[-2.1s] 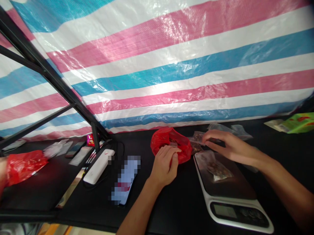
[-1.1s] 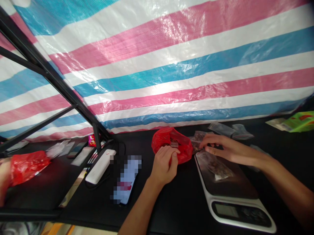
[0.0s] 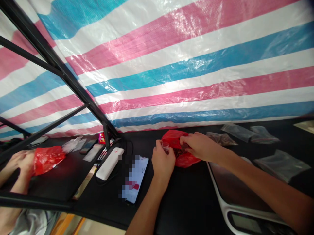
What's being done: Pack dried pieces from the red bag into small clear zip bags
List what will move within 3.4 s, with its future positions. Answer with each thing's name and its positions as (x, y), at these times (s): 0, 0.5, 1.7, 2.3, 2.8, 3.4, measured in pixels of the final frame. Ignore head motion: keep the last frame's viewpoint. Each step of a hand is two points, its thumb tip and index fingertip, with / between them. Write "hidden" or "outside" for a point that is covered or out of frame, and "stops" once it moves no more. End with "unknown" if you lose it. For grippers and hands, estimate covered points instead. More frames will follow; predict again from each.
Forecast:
clear zip bag with dried pieces: (165, 149) (166, 152) (173, 151) (161, 151) (160, 150) (173, 151)
small clear scoop cup: (183, 146) (182, 152) (178, 139) (182, 156) (181, 153) (175, 145)
left hand: (168, 149)/(165, 145) (166, 144)/(164, 144) (177, 149)/(172, 141) (165, 147)/(161, 144) (164, 146)/(158, 142) (179, 150)/(174, 141)
right hand: (187, 148)/(184, 149) (185, 156)/(176, 153) (187, 142)/(171, 136) (189, 155)/(181, 158) (186, 156)/(181, 154) (183, 146)/(169, 145)

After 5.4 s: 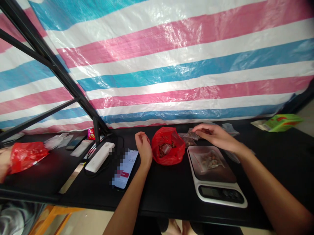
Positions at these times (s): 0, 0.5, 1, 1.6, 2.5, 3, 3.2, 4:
clear zip bag with dried pieces: (210, 162) (210, 162) (208, 161) (197, 147) (157, 140) (147, 140) stops
small clear scoop cup: (166, 149) (166, 149) (166, 149) (169, 146) (172, 142) (175, 147) (177, 135) (174, 139)
left hand: (145, 134)/(144, 134) (158, 140)/(157, 140) (158, 138)/(154, 134) (174, 149)/(172, 139) (162, 140)/(161, 141) (152, 138)/(150, 139) (150, 137)/(150, 138) (154, 135)/(155, 135)
right hand: (195, 132)/(191, 132) (205, 153)/(193, 140) (206, 160)/(192, 146) (195, 145)/(190, 141) (174, 142)/(170, 139) (178, 149)/(174, 148) (179, 138)/(175, 133) (175, 141)/(174, 139)

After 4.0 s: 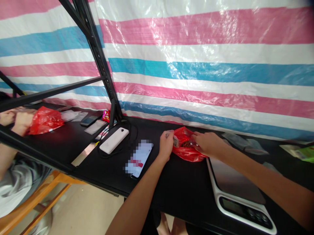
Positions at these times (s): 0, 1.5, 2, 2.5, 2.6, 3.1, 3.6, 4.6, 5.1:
clear zip bag with dried pieces: (168, 136) (167, 134) (182, 143) (169, 135) (170, 135) (169, 135) (168, 135) (162, 134) (165, 142)
small clear scoop cup: (193, 141) (186, 143) (189, 140) (192, 142) (191, 144) (183, 141) (183, 141) (179, 142) (175, 143)
left hand: (173, 133)/(174, 133) (174, 135)/(172, 130) (190, 144)/(190, 138) (175, 131)/(173, 129) (175, 131)/(173, 128) (174, 133)/(172, 133) (172, 133)/(171, 134) (166, 130)/(165, 131) (161, 130)/(161, 133)
right hand: (194, 144)/(192, 141) (190, 146)/(184, 142) (196, 143)/(186, 136) (196, 144)/(190, 138) (195, 146)/(189, 140) (186, 144)/(183, 139) (187, 143)/(182, 139) (183, 143)/(180, 139) (176, 146)/(174, 143)

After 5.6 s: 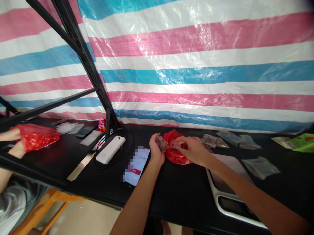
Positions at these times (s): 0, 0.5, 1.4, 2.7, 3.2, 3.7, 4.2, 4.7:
red plastic bag: (177, 148) (177, 148) (177, 148) (191, 146) (190, 146) (188, 147) (182, 148) (185, 147)
clear zip bag with dried pieces: (162, 144) (175, 146) (190, 145) (226, 171) (225, 168) (216, 153) (194, 143) (206, 152)
small clear scoop cup: (174, 144) (180, 140) (180, 146) stops
left hand: (158, 133)/(159, 135) (183, 145)/(183, 142) (171, 133)/(175, 133) (172, 142)/(177, 142) (170, 141)/(174, 141) stops
right hand: (176, 145)/(175, 144) (187, 143)/(178, 138) (193, 150)/(189, 138) (275, 168)/(270, 164) (222, 171)/(220, 153) (211, 156)/(208, 149) (192, 142)/(187, 138) unknown

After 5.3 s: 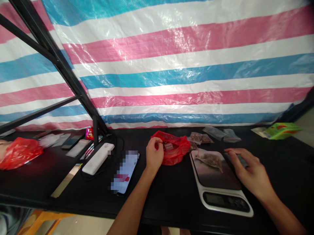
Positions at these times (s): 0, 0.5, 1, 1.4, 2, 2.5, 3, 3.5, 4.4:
red plastic bag: (173, 148) (173, 149) (166, 140) stops
clear zip bag with dried pieces: (209, 160) (209, 160) (204, 156) (191, 144) (184, 146) (186, 148) (188, 148) (188, 149) (196, 137)
left hand: (159, 144)/(162, 143) (159, 144)/(163, 143) (173, 155)/(179, 155) (190, 147)/(188, 136) (182, 142)/(186, 142) (183, 143)/(188, 144) (184, 145)/(188, 146) (187, 147)/(187, 148) (183, 146)/(187, 148)
right hand: (230, 155)/(226, 153) (227, 157)/(224, 157) (197, 156)/(194, 149) (190, 141)/(193, 140) (191, 142)/(190, 134) (191, 144)/(187, 134) (190, 144)/(187, 134) (189, 147)/(186, 136) (205, 133)/(203, 130)

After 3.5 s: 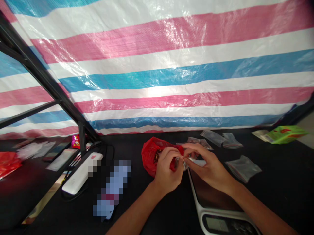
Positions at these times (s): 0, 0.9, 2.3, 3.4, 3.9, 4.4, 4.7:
red plastic bag: (155, 155) (155, 155) (155, 155) (155, 155) (163, 162) (169, 155) (167, 151)
clear zip bag with dried pieces: (184, 161) (194, 144) hidden (183, 139) (183, 139) hidden hidden
small clear scoop cup: hidden hidden hidden (162, 156) (169, 155) (182, 154) hidden
empty clear zip bag: (231, 140) (231, 140) (188, 147) (149, 140) (154, 144) (151, 152) (148, 156)
left hand: (183, 159)/(184, 159) (179, 158)/(183, 160) (195, 169)/(185, 145) (153, 137)/(153, 140) (156, 148)/(156, 146) (155, 147)/(153, 149) (150, 147)/(150, 150)
right hand: (185, 158)/(182, 145) (203, 139)/(201, 135) (197, 148)/(198, 139) (168, 161)/(161, 160) (173, 158)/(166, 154) (184, 150)/(179, 149) (184, 147)/(181, 149)

